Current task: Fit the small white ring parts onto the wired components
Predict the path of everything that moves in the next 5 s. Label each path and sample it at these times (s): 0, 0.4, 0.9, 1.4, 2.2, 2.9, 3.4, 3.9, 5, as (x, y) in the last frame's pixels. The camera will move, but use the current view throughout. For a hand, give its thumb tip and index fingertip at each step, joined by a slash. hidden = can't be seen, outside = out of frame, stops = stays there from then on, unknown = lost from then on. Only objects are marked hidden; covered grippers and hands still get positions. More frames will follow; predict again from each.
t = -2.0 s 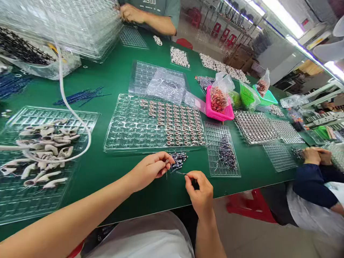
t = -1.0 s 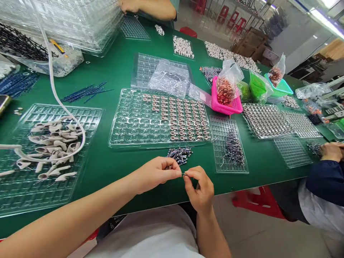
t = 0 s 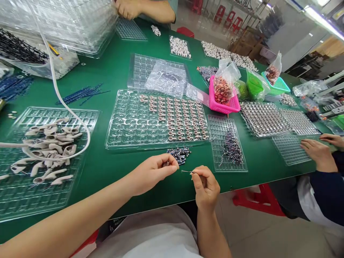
white earbud shell: hidden (174, 164) (173, 165) (173, 165) (173, 166) hidden hidden (183, 171) (182, 171)
left hand: (178, 167)/(177, 170) (177, 168)/(182, 165) (176, 168)/(181, 164) (177, 168)/(181, 163) (174, 167)/(179, 164) (177, 170)/(181, 168) (179, 171)/(183, 169) (178, 171)/(182, 168) (179, 175)/(184, 169)
right hand: (195, 175)/(194, 174) (193, 176)/(192, 174) (191, 175)/(189, 173) (190, 175)/(189, 174) (188, 174)/(187, 174) (184, 175)/(183, 176) (183, 175)/(181, 172) (185, 176)/(186, 172) (188, 174)/(186, 174)

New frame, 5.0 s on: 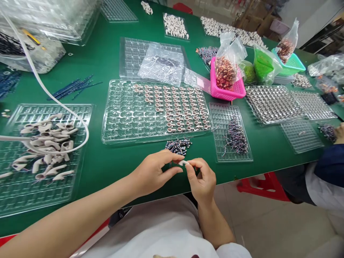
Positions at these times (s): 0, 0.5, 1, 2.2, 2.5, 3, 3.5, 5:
white earbud shell: (183, 163) (183, 162) (101, 132) hidden hidden hidden hidden hidden
white earbud shell: hidden hidden hidden hidden hidden (168, 147) (159, 148) (163, 161)
left hand: (179, 167)/(184, 161) (177, 163)/(179, 164) (88, 138)/(94, 137) (159, 110)/(156, 114) (165, 134)/(159, 136) (169, 149)/(172, 149) (162, 152)/(167, 154) (177, 166)/(173, 171)
right hand: (189, 166)/(187, 166) (189, 164)/(188, 168) (187, 167)/(184, 165) (193, 166)/(188, 167) (194, 161)/(189, 159) (188, 164)/(185, 161) (188, 167)/(185, 169) (183, 169)/(180, 168)

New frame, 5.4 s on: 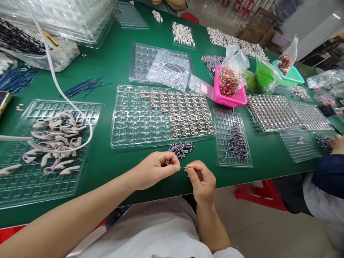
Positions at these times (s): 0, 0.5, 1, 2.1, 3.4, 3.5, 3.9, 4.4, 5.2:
white earbud shell: (167, 162) (167, 162) (176, 158) (179, 163) (182, 165) (182, 164) (183, 166) (183, 167) (150, 143)
left hand: (181, 167)/(176, 172) (178, 166)/(174, 172) (178, 161)/(184, 157) (176, 163)/(187, 159) (179, 166)/(182, 163) (180, 167)/(182, 163) (180, 168)/(184, 164) (180, 170)/(184, 165) (143, 145)/(145, 145)
right hand: (189, 170)/(187, 169) (193, 169)/(191, 168) (196, 167)/(193, 168) (192, 167)/(189, 169) (187, 169)/(185, 168) stops

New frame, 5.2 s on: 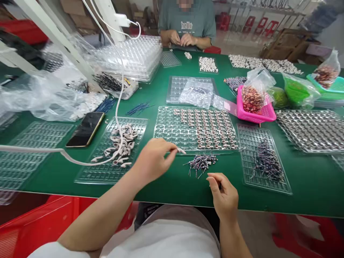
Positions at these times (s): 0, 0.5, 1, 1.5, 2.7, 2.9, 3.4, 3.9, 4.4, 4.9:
white earbud shell: hidden hidden hidden hidden (192, 162) (192, 164) (192, 170) (192, 166) stops
left hand: (176, 150)/(177, 152) (162, 140)/(163, 134) (201, 146)/(201, 146) (203, 139)/(201, 140) (194, 165)/(198, 164) (195, 166)/(200, 169) (201, 176)/(198, 181) (204, 173)/(198, 177) stops
right hand: (211, 179)/(209, 177) (212, 179)/(207, 179) (214, 180)/(208, 181) (218, 182)/(213, 183) (213, 177)/(209, 178) (216, 182)/(211, 182) (209, 183)/(205, 178) (207, 181)/(206, 177) (211, 181)/(208, 180) (215, 179)/(212, 179)

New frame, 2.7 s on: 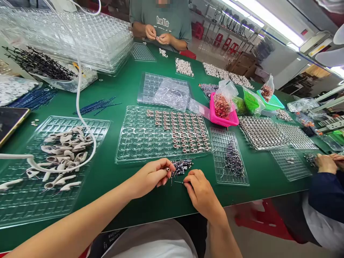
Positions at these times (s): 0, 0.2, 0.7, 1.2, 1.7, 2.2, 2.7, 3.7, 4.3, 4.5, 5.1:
white earbud shell: (168, 170) (167, 173) (168, 180) (167, 176) (168, 177) (168, 177) (175, 175) (178, 179) hidden hidden hidden
left hand: (169, 173)/(174, 172) (170, 175)/(176, 178) (177, 185)/(174, 191) (180, 181)/(174, 187) (181, 182)/(175, 186) (179, 181)/(174, 186) (176, 176)/(182, 176) (175, 181)/(185, 174) (170, 180)/(182, 175) (170, 181)/(182, 176) (174, 185)/(187, 175)
right hand: (189, 183)/(185, 185) (192, 188)/(188, 189) (185, 191)/(181, 186) (183, 189)/(183, 185) (187, 188)/(184, 187) (191, 185)/(189, 185) (193, 185)/(191, 184) (185, 185)/(183, 185) (183, 185)/(181, 185) (183, 185)/(181, 185) (181, 189)/(182, 182)

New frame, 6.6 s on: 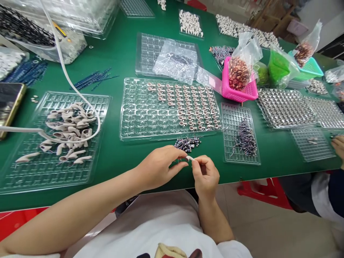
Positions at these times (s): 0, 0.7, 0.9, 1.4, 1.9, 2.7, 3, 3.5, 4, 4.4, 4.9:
white earbud shell: (189, 158) (150, 138) (62, 111) hidden hidden hidden hidden hidden hidden hidden hidden
white earbud shell: hidden hidden hidden hidden hidden (180, 144) (176, 143) (173, 150) (172, 152) (171, 153) (170, 155)
left hand: (185, 163)/(186, 158) (140, 139)/(144, 139) (60, 115)/(66, 114) (170, 123)/(169, 121) (178, 122)/(182, 125) (182, 146)/(185, 140) (176, 150)/(184, 143) (187, 153)/(186, 157) (186, 160)/(187, 163) (185, 157)/(186, 162) (188, 160)/(183, 165)
right hand: (195, 162)/(193, 164) (189, 164)/(187, 161) (188, 164)/(185, 163) (190, 165)/(185, 165) (189, 166)/(184, 166) (194, 154)/(190, 152) (193, 156)/(191, 157) (200, 168)/(199, 166) (193, 167)/(193, 161) stops

